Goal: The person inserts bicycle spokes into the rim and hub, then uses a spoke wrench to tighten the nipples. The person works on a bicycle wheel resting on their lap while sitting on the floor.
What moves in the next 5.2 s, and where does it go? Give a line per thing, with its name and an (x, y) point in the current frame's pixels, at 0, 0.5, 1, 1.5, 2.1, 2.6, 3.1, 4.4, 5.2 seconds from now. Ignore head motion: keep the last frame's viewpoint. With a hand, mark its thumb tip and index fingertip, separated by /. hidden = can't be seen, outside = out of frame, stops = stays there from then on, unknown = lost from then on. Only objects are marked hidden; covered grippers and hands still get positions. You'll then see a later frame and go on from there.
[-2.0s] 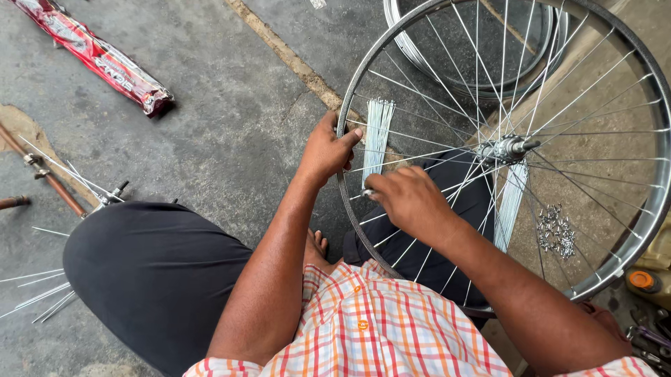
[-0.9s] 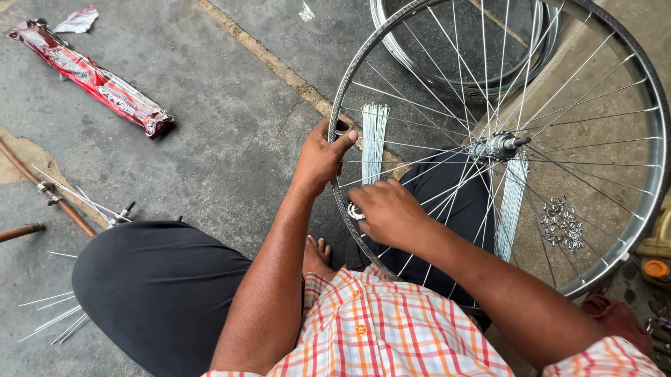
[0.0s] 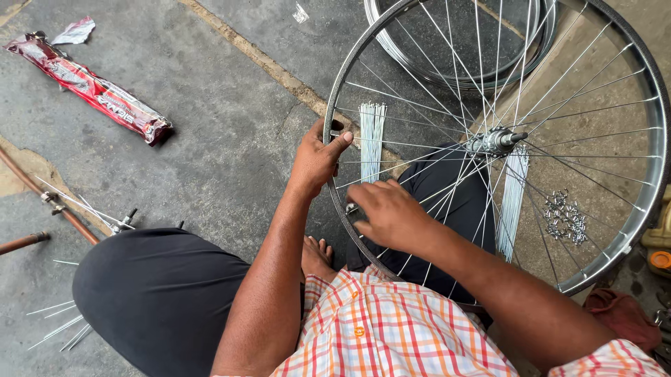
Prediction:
small round metal spoke wrench: (353, 209) (355, 211) (357, 208) (356, 211) (377, 203) (367, 212) (368, 214) stops
left hand: (352, 134)/(341, 129) (352, 134)/(341, 126) (352, 135)/(341, 126) (355, 136)/(345, 134) (349, 126)/(339, 120) (355, 126)/(343, 119) (360, 124)/(345, 119) (366, 122)/(350, 113) (367, 121)/(348, 110)
right hand: (359, 224)/(353, 195) (360, 227)/(358, 204) (362, 226)/(361, 205) (363, 227)/(360, 204) (384, 212)/(379, 199) (367, 207)/(372, 204) (378, 211)/(372, 202) (378, 227)/(372, 203) (384, 213)/(376, 201)

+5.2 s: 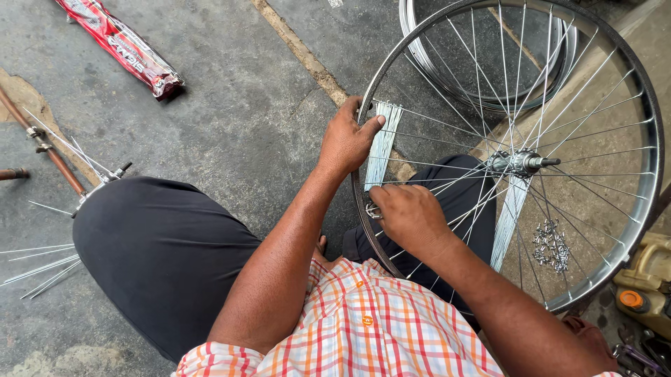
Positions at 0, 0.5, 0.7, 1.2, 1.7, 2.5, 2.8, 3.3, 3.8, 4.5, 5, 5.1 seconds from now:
spoked metal bicycle wheel: (514, 163) (512, 162) (514, 162) (513, 162) (510, 160) (502, 161) stops
small round metal spoke wrench: (373, 210) (374, 209) (376, 207) (374, 207) (373, 227) (362, 218) (350, 222) (346, 221) (351, 222) (359, 219) (360, 219) (354, 222)
left hand: (384, 118)/(366, 104) (381, 118)/(365, 103) (383, 120)/(365, 106) (382, 120)/(364, 108) (369, 113)/(358, 118) (360, 123)/(348, 120) stops
right hand: (383, 212)/(379, 199) (377, 224)/(373, 196) (379, 224)/(383, 196) (375, 221)/(380, 196) (381, 233)/(375, 221) (364, 224)/(366, 213) (362, 225)/(358, 210) (359, 224)/(354, 211) (359, 232)/(359, 210) (363, 231)/(364, 199) (364, 227)/(365, 196) (365, 224)/(361, 208)

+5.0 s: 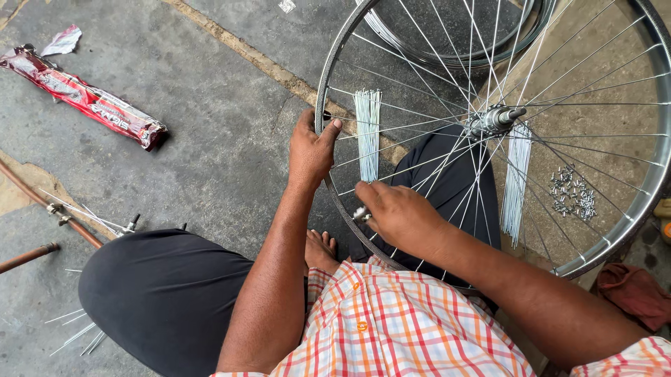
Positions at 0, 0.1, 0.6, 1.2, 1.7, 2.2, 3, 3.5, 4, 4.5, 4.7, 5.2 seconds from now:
spoked metal bicycle wheel: (494, 120) (493, 121) (490, 116) (499, 117) (502, 117) (505, 116) (508, 115) (507, 116) (501, 112) (496, 118) stops
small round metal spoke wrench: (362, 215) (359, 218) (383, 236) (377, 218) (379, 219) (383, 220) (386, 216) (385, 217) (390, 228) (370, 209) (364, 211) (364, 213)
left hand: (339, 120)/(328, 122) (339, 121)/(326, 120) (336, 116)/(326, 117) (345, 113)/(331, 110) (352, 110)/(337, 106) (354, 111)/(339, 108) (359, 106)/(341, 102) (358, 108)/(340, 103) (348, 108)/(336, 107) (345, 117)/(330, 108) (343, 116)/(331, 110) (342, 121)/(328, 115)
right hand: (368, 222)/(361, 191) (371, 217)/(362, 202) (387, 250)/(384, 236) (376, 213)/(384, 212) (379, 216)/(380, 211) (390, 224)/(379, 199) (391, 218)/(386, 207) (396, 215)/(390, 207) (396, 245)/(395, 230) (373, 211)/(368, 199) (368, 215)/(361, 202) (365, 215)/(363, 206)

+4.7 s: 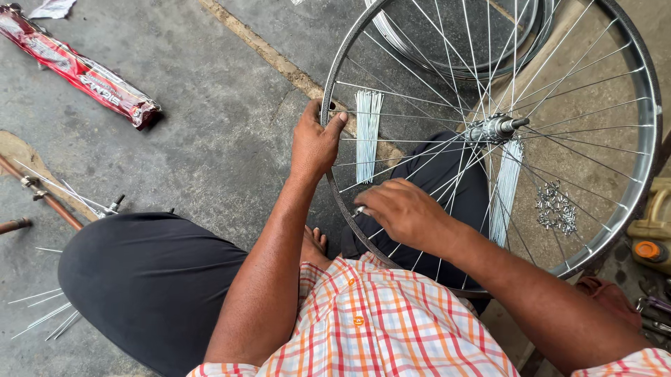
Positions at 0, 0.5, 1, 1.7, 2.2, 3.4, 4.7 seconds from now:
small round metal spoke wrench: (360, 209) (359, 211) (358, 215) (359, 216) (359, 211) (354, 214) (360, 226)
left hand: (344, 114)/(332, 107) (343, 118)/(328, 112) (343, 117)/(330, 110) (341, 119)/(327, 111) (341, 118)/(328, 113) (338, 119)/(322, 111) (331, 106)/(324, 112)
right hand: (363, 214)/(357, 200) (359, 213)/(358, 205) (366, 212)/(357, 197) (366, 232)/(359, 206) (369, 230)/(365, 214) (361, 228)/(350, 201) (368, 225)/(371, 218)

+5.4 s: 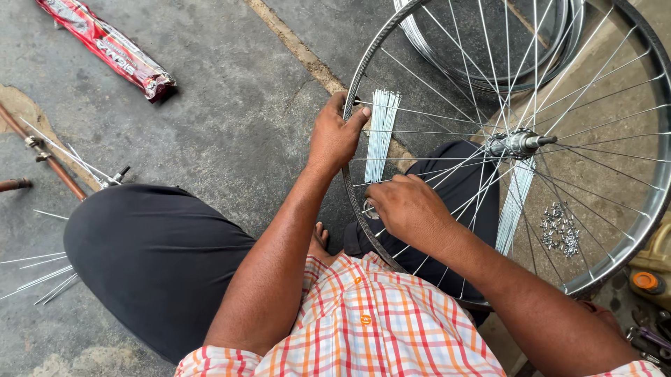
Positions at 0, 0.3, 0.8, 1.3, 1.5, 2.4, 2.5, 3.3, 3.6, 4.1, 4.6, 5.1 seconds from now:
small round metal spoke wrench: (371, 208) (377, 207) (379, 207) (381, 207) (377, 209) (376, 208) (376, 207) (376, 207) (377, 208) (374, 210) (380, 230) (368, 209)
left hand: (367, 111)/(355, 99) (373, 110)/(360, 102) (377, 110)/(361, 97) (376, 110)/(361, 99) (373, 111)/(361, 100) (374, 111)/(361, 103) (375, 112)/(360, 101) (374, 111)/(361, 104) (375, 110)/(360, 100) (372, 114)/(360, 105) (358, 107)/(344, 107) (351, 114)/(337, 105)
right hand: (372, 205)/(376, 201) (385, 219)/(385, 202) (385, 216)/(382, 191) (387, 218)/(381, 186) (380, 221)/(375, 195) (381, 223)/(376, 198) (381, 224)/(383, 206) (382, 226)/(379, 202) (383, 211)/(382, 197) (382, 217)/(379, 200) (385, 244)/(381, 227) (378, 215)/(373, 203)

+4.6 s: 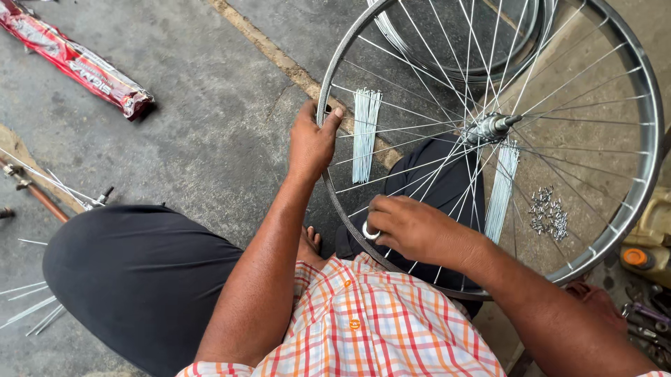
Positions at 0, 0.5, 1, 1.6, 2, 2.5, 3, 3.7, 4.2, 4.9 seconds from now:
small round metal spoke wrench: (371, 229) (358, 210) (347, 214) (342, 208) (339, 204) (335, 199) stops
left hand: (340, 108)/(326, 110) (333, 116)/(319, 108) (335, 118)/(321, 111) (335, 117)/(320, 110) (334, 119)/(321, 119) (332, 109)/(324, 114) (305, 99)/(326, 109) (324, 106)/(326, 111) (334, 117)/(330, 112) (333, 117)/(328, 108)
right hand: (377, 243)/(372, 227) (368, 215)/(362, 203) (361, 216)/(350, 205) (353, 226)/(350, 215) (348, 219)/(344, 206) (346, 222)/(349, 218) (344, 218)/(344, 211) (346, 221)/(346, 212) (328, 175)/(332, 169) (333, 172)/(334, 154)

